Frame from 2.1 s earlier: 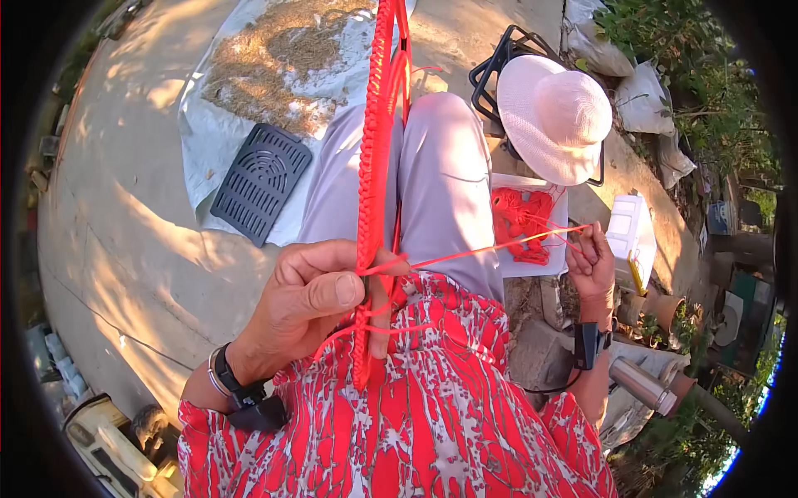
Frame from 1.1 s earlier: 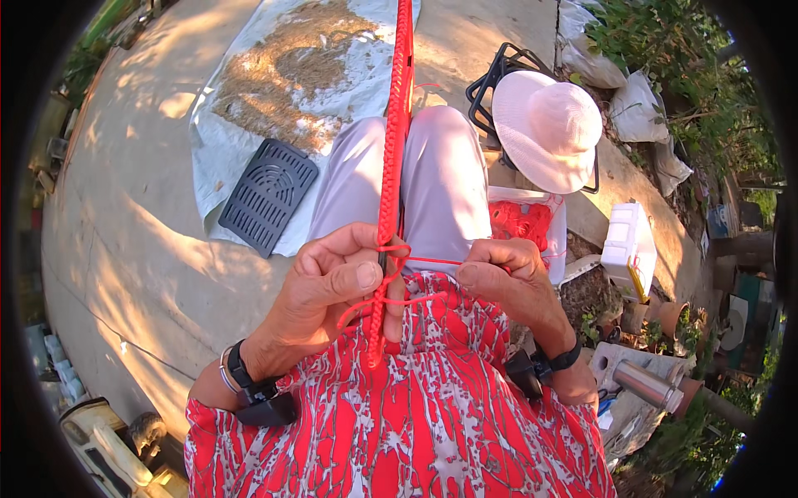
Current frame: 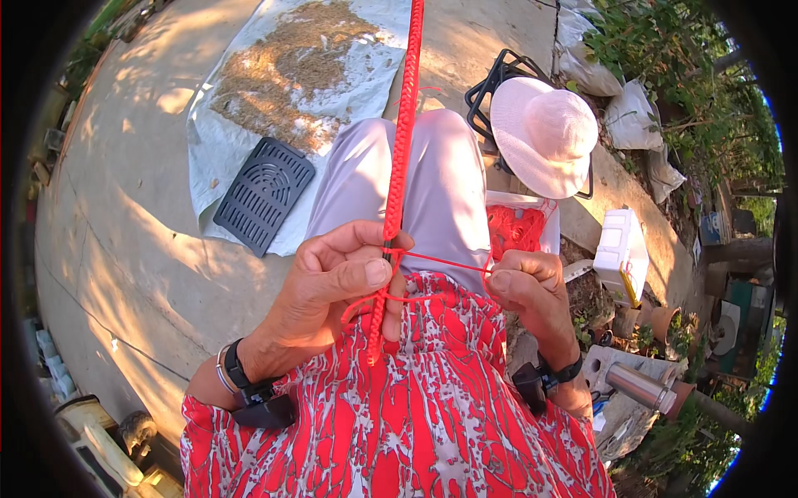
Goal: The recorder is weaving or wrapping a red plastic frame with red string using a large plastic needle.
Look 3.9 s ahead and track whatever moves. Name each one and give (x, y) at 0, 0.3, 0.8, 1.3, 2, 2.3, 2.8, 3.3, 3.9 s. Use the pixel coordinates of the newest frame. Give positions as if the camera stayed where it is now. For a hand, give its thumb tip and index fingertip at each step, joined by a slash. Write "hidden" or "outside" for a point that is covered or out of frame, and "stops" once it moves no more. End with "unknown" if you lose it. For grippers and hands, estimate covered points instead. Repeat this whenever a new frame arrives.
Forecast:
red string-wrapped frame: (400, 162) (398, 163) (391, 164) (391, 164) (389, 166) (393, 170) (399, 170) (438, 147) (413, 152)
red string strand: (446, 261) (441, 258) (431, 256) (418, 251) (435, 253) (405, 258) (420, 261) (425, 276) (431, 294)
left hand: (382, 263)/(406, 240) (379, 264)/(406, 239) (371, 261)/(399, 240) (371, 263)/(401, 240) (367, 257)/(400, 241) (369, 255)/(402, 239) (364, 268)/(406, 239) (421, 263)/(438, 227) (384, 230)/(432, 246)
right hand: (496, 278)/(505, 301) (488, 269)/(499, 295) (469, 264)/(486, 289) (451, 248)/(471, 282) (483, 241)/(475, 227) (417, 280)/(413, 272) (444, 269)/(444, 293) (369, 338)/(394, 340) (463, 321)/(478, 324)

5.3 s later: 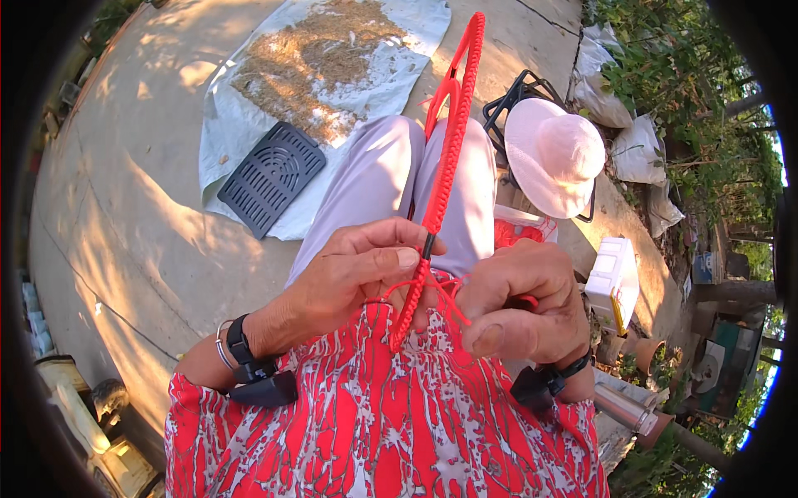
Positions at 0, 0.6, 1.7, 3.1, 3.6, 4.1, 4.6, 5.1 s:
red string-wrapped frame: (445, 168) (452, 162) (464, 166) (425, 151) (395, 147) (406, 145) (386, 150) (389, 144)
red string strand: (449, 303) (457, 228) (503, 252) (409, 259) (349, 257) (361, 262) (334, 257) (370, 264)
left hand: (408, 252)/(428, 251) (418, 244)/(425, 234) (439, 260)/(451, 258) (381, 255)/(405, 238) (373, 285)/(382, 224) (378, 289)/(381, 216) (356, 281)/(363, 222) (352, 277)/(367, 221)
right hand: (469, 340)/(474, 335) (511, 194)/(494, 227) (550, 224)/(541, 240) (415, 239)/(417, 223) (392, 237)/(397, 222) (404, 245)/(410, 227) (368, 248)/(371, 232) (384, 238)/(384, 218)

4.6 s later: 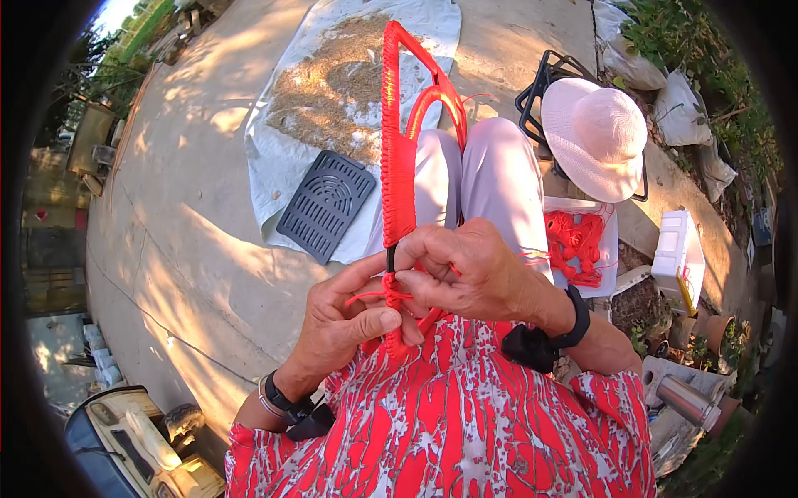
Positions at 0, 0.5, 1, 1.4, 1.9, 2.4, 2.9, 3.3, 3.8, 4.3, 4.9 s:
red string-wrapped frame: (411, 181) (413, 175) (484, 178) (512, 188) (509, 180) (490, 178) (483, 173) (421, 178) (376, 186) (373, 155) (339, 171)
red string strand: (377, 295) (412, 297) (461, 309) hidden hidden hidden (464, 306) (431, 268) (504, 242) (447, 268) (418, 275)
left hand: (399, 316)/(403, 255) (395, 314)/(405, 254) (464, 289)/(469, 272) (496, 282)/(501, 271) (489, 287)/(492, 278) (475, 301)/(466, 275) (484, 311)/(461, 244) (361, 224)/(366, 208) (293, 173)/(309, 170) (290, 181)/(297, 173) (251, 230)/(258, 219)
right hand: (409, 282)/(409, 266) (425, 269)/(420, 251) (492, 296)/(497, 283) (531, 297)/(533, 283) (526, 283)/(526, 266) (497, 276)/(498, 265) (493, 262)/(492, 251) (485, 291)/(479, 273) (547, 258)/(537, 256) (591, 242)/(587, 241) (521, 208)/(513, 197)

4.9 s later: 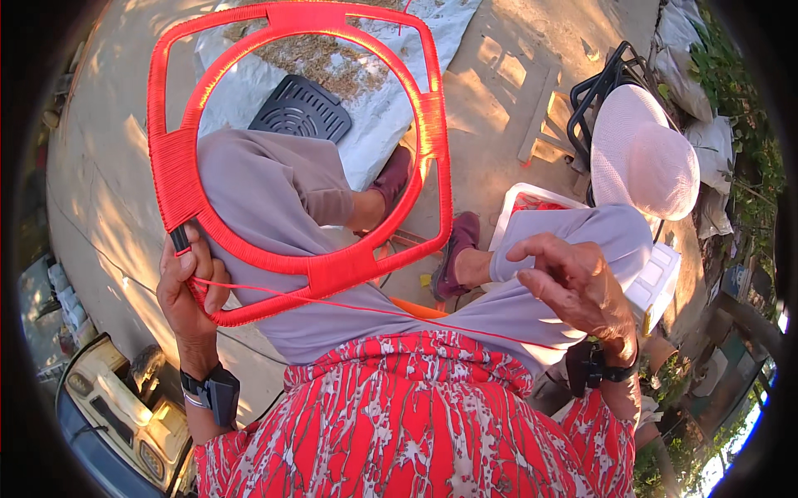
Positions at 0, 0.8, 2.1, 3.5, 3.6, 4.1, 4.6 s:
red string-wrapped frame: (303, 149) (310, 142) (290, 134) (313, 143) (330, 151) (302, 119) (305, 113)
red string strand: (393, 314) (445, 309) (395, 325) (425, 325) (448, 322) (412, 337) (438, 327)
white plastic tub of red string: (536, 205) (536, 205) (536, 205) (551, 253) (557, 256) (528, 205) (543, 230)
left hand: (185, 252)/(192, 230) (187, 238)/(195, 214) (169, 223)/(180, 200) (187, 243)/(198, 216) (191, 258)/(200, 229) (183, 230)/(192, 204) (178, 228)/(185, 206)
right hand: (535, 268)/(531, 248) (551, 150)/(545, 150) (502, 247)/(503, 247) (545, 269)/(545, 265) (539, 267)/(539, 263) (630, 278)/(627, 269) (617, 278)/(608, 268)

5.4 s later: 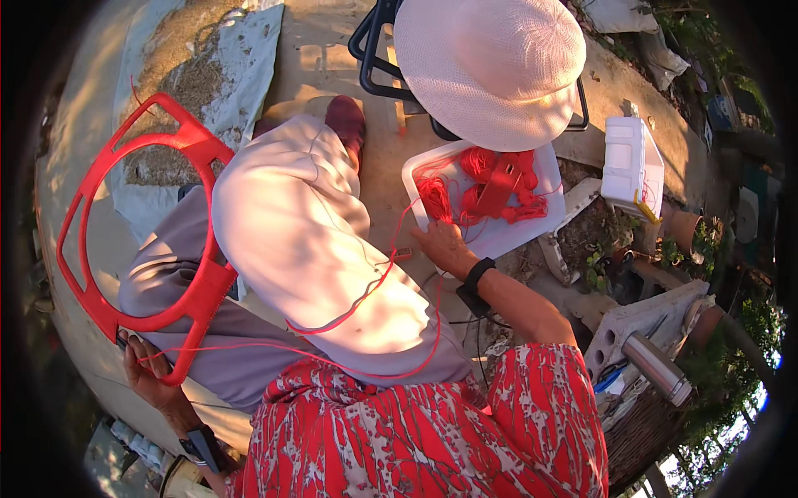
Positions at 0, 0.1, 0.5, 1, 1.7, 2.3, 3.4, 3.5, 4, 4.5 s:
red string-wrapped frame: (150, 234) (148, 235) (150, 235) (155, 245) (146, 234) (132, 266) (147, 274) (150, 276) (150, 264) (153, 228)
red string strand: (368, 375) (366, 376) (363, 382) (366, 382) (336, 328) (314, 327) (306, 390) (306, 391) (345, 377) (375, 308)
white plastic tub of red string: (486, 197) (491, 195) (506, 185) (515, 186) (508, 179) stops
left hand: (125, 344)/(124, 329) (125, 344)/(123, 328) (124, 344)/(122, 328) (125, 349)/(124, 333) (126, 353)/(123, 336) (131, 376)/(124, 359) (130, 375)/(127, 358) (128, 381)/(126, 364) (124, 375)/(120, 351) (119, 325)/(119, 304)
right hand: (420, 244)/(416, 232) (430, 239)/(426, 229) (454, 229)/(450, 217) (486, 222)/(482, 213) (471, 221)/(470, 213) (452, 198)/(450, 191) (419, 235)/(416, 235) (416, 242)/(412, 242) (438, 270)/(435, 263) (471, 304)/(465, 299)

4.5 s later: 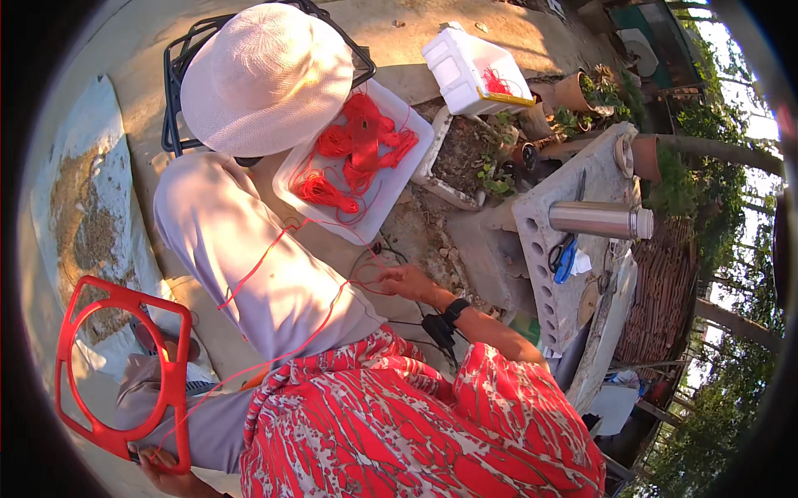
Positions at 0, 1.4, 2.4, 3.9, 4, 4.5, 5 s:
red string-wrapped frame: (121, 371) (114, 380) (106, 332) (116, 326) stops
red string strand: (312, 334) (273, 331) (268, 347) (258, 299) (259, 300) (261, 300) (255, 288)
pale pink sun hat: (267, 78) (267, 78) (239, 8) (223, 50) stops
left hand: (141, 455)/(132, 440) (135, 459)/(130, 448) (135, 411)/(127, 399) (138, 423)/(132, 410) (138, 423)/(132, 410) (136, 422)/(132, 410) (135, 418)/(129, 405)
right hand: (383, 283)/(377, 281) (335, 160)/(330, 159) (312, 12)/(308, 16) (271, 78)/(269, 60) (273, 78)/(270, 60) (279, 82)/(271, 65) (345, 75)/(345, 71)

